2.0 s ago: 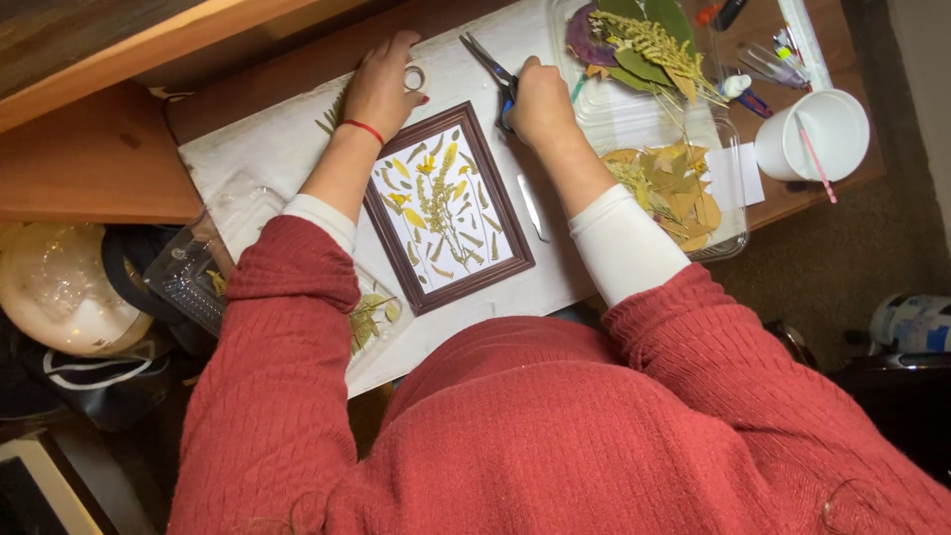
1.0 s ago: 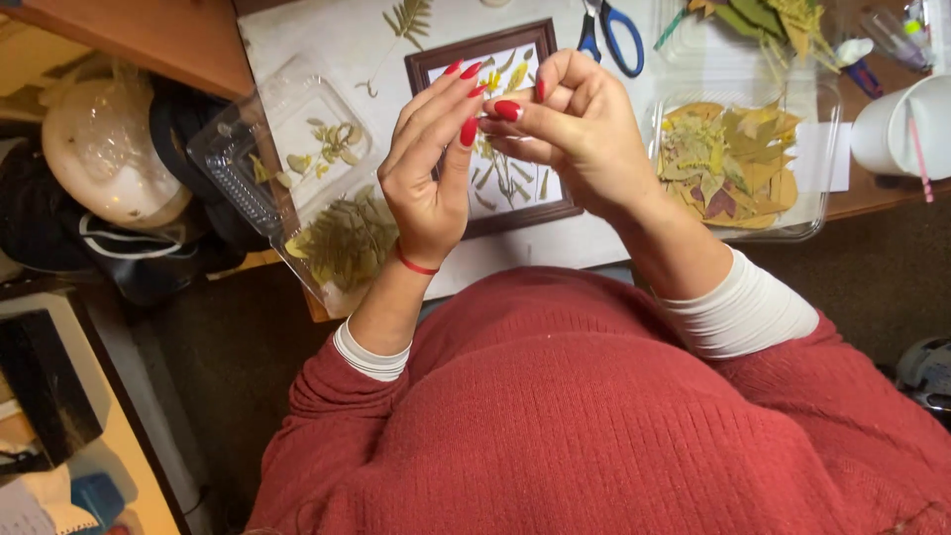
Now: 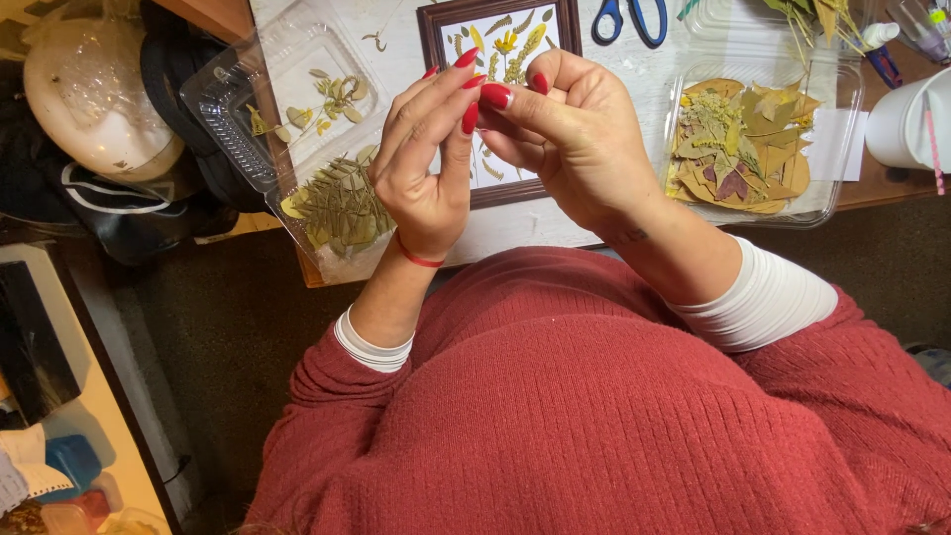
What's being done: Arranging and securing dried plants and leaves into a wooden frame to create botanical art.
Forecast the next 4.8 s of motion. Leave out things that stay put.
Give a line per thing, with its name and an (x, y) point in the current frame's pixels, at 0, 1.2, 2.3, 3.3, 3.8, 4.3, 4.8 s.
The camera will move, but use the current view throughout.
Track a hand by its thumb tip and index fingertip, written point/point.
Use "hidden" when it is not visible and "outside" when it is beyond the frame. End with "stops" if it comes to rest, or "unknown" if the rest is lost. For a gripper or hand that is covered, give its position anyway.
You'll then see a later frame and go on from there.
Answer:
left hand: (473, 117)/(476, 88) (462, 118)/(459, 91) (456, 129)/(448, 98) (447, 125)/(446, 96) stops
right hand: (511, 87)/(535, 99) (496, 94)/(523, 97) (490, 98)/(520, 84) (485, 102)/(539, 102) (486, 101)/(538, 99) (482, 101)/(533, 96) (475, 102)/(532, 108)

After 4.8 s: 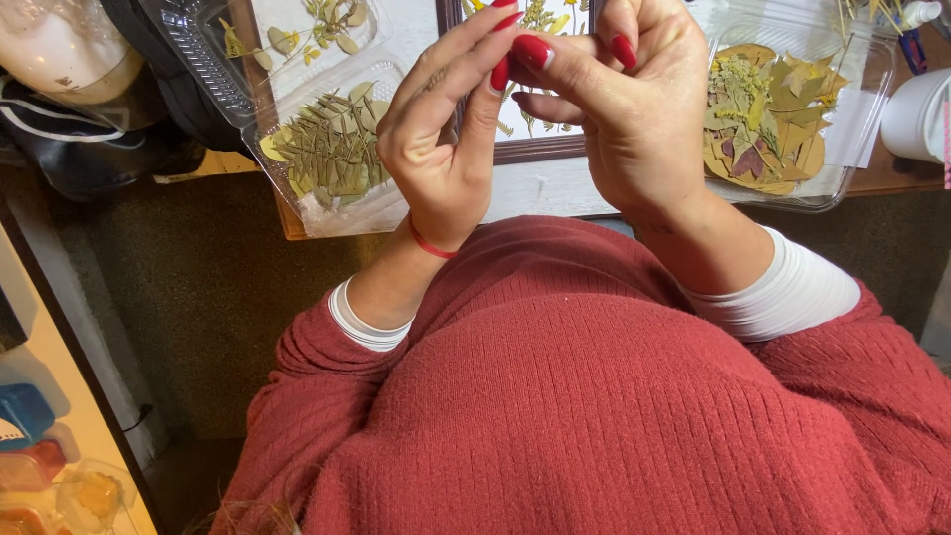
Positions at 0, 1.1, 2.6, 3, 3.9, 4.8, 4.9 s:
left hand: (501, 72)/(507, 30) (501, 68)/(507, 25) (473, 67)/(484, 41) (497, 92)/(515, 78) (522, 105)/(528, 76) (511, 104)/(520, 83) (511, 105)/(520, 81)
right hand: (548, 39)/(616, 56) (547, 36)/(621, 53) (555, 65)/(591, 47) (575, 73)/(572, 62) (576, 84)/(554, 90) (566, 85)/(549, 85) (566, 84)/(549, 85)

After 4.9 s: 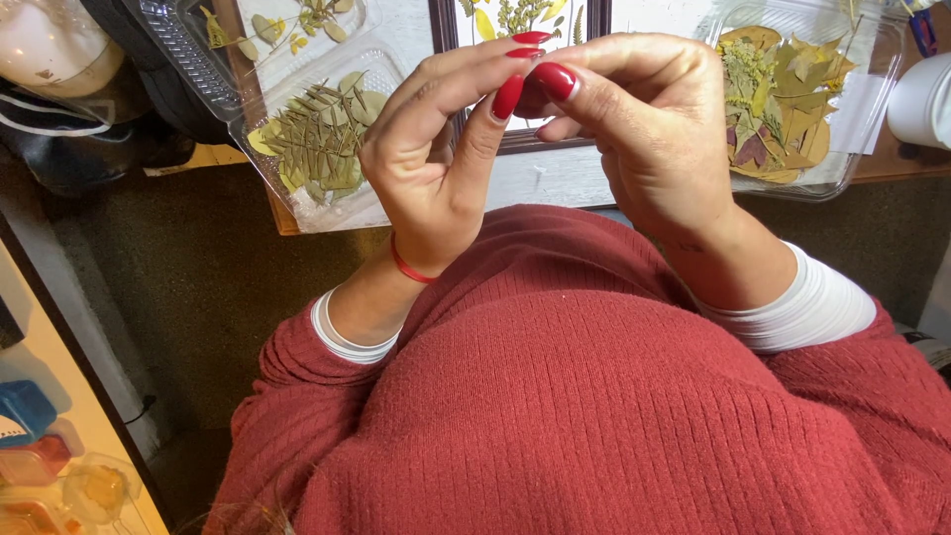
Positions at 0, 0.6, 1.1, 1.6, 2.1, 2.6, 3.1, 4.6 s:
left hand: (505, 97)/(514, 71) (504, 88)/(514, 70) (498, 89)/(508, 70) (499, 86)/(504, 64) (493, 83)/(504, 64) (483, 76)/(500, 57) (472, 82)/(495, 73) (511, 100)/(514, 72)
right hand: (564, 74)/(546, 75) (554, 68)/(540, 70) (551, 70)/(538, 70) (546, 69)/(533, 68) (541, 66)/(527, 62) (533, 95)/(535, 62) (532, 105)/(534, 85) (569, 76)/(539, 78)

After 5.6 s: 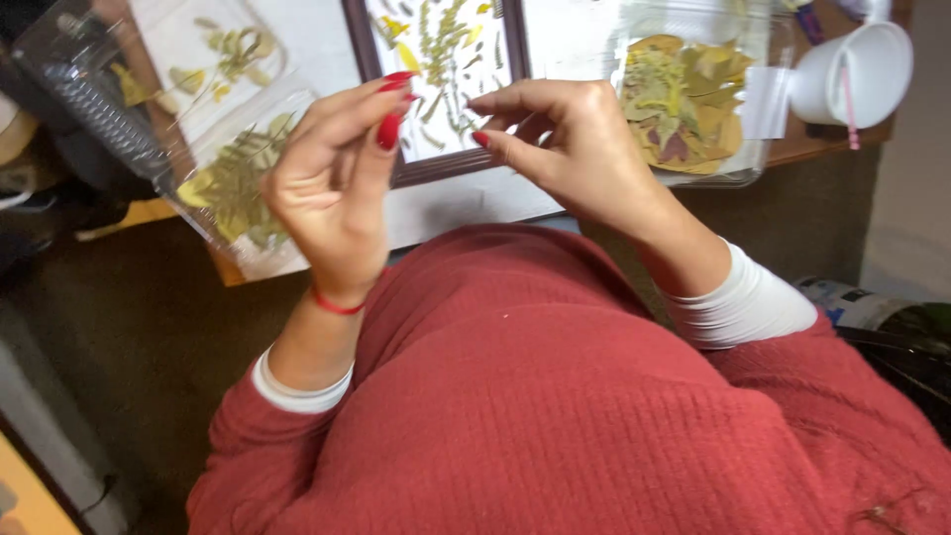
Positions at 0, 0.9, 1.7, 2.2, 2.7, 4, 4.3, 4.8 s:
curved metal tweezers: hidden outside (571, 92) (570, 90) (568, 92) (538, 102) (534, 105) (565, 171)
tiny piece of double-sided tape: (407, 104) (417, 111) (467, 133) (471, 130) (465, 128) (446, 124) (440, 137) hidden
left hand: (391, 131)/(395, 109) (347, 147)/(401, 112) (408, 163)/(456, 127) (420, 169)/(456, 132) (418, 168)/(451, 134) (425, 162)/(434, 123) (426, 164)/(433, 133) (423, 181)/(431, 159)
right hand: (494, 131)/(484, 104) (590, 33)/(612, 16) (555, 95)/(554, 85) (549, 90)/(546, 85) (546, 89)/(543, 86) (518, 106)/(519, 98) (509, 113)/(511, 100) (518, 169)/(535, 148)

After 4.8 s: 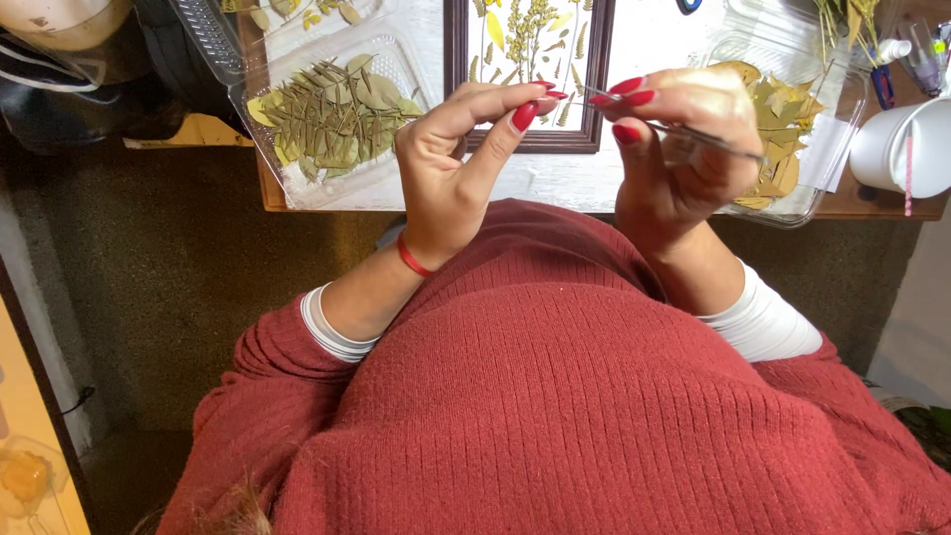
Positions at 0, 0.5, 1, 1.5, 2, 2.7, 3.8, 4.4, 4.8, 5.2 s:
curved metal tweezers: (672, 128) (635, 128) (627, 136) (624, 140) (626, 141) (623, 142) (622, 137) stops
left hand: (526, 117)/(540, 96) (534, 137)/(545, 108) (541, 150)/(556, 124) (537, 153)/(551, 126) (532, 153)/(549, 130) (528, 147)/(546, 125) (530, 142)/(549, 116) (535, 141)/(548, 111) stops
right hand: (624, 119)/(646, 101) (604, 140)/(587, 139) (586, 147)/(576, 139) (580, 145)/(571, 139) (576, 147)/(572, 141) (569, 145)/(571, 139) (567, 139)/(568, 136) stops

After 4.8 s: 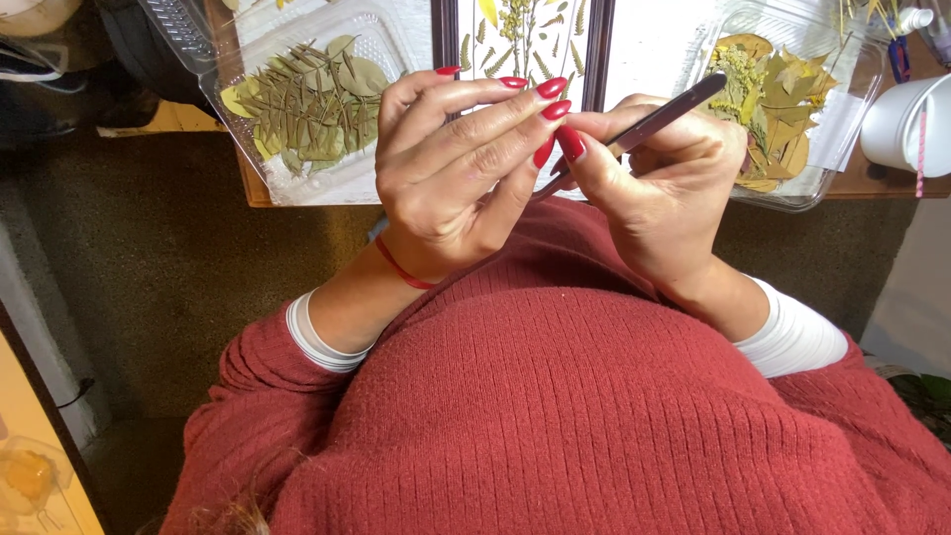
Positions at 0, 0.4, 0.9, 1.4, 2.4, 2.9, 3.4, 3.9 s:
curved metal tweezers: (627, 140) (628, 139) (628, 139) (638, 113) outside outside outside outside
left hand: (536, 146)/(550, 118) (534, 143)/(550, 111) (535, 138)/(553, 104) (535, 120)/(552, 93) (472, 81)/(475, 34) (506, 59)/(488, 12) (486, 23)/outside (539, 62)/outside
right hand: (568, 135)/(572, 135) (571, 138)/(571, 134) (576, 135)/(573, 126) (597, 108)/(589, 102) outside outside outside outside

